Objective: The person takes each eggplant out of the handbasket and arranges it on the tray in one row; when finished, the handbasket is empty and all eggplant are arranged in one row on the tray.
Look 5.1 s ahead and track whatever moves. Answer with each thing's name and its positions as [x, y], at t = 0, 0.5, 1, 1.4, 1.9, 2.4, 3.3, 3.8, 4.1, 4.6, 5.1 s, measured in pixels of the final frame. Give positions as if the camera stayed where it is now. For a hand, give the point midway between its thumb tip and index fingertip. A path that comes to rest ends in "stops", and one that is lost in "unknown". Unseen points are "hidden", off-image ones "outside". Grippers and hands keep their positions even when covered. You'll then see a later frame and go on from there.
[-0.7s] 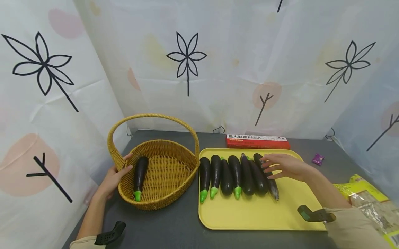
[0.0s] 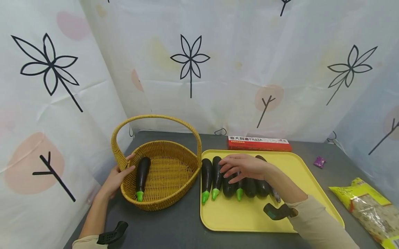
dark purple eggplant with green stem: [142, 176] [142, 176] [142, 176] [142, 176] [142, 176] [141, 176] [143, 174] [150, 168] [160, 162] [180, 168] [208, 179]
right hand: [222, 164] [189, 166] [167, 163] [157, 165] [148, 167] [140, 171] [137, 176] [149, 166] [161, 162] [182, 166] [209, 178]

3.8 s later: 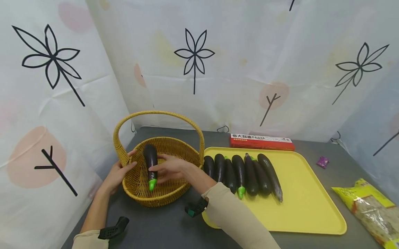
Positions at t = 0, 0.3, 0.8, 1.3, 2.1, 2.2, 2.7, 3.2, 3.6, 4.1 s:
dark purple eggplant with green stem: [152, 164] [162, 159] [182, 165] [210, 177] [271, 170] [276, 170] [283, 171] [281, 174] stops
right hand: [151, 162] [163, 159] [184, 163] [211, 176] [275, 171] [281, 171] [290, 173] [285, 173] stops

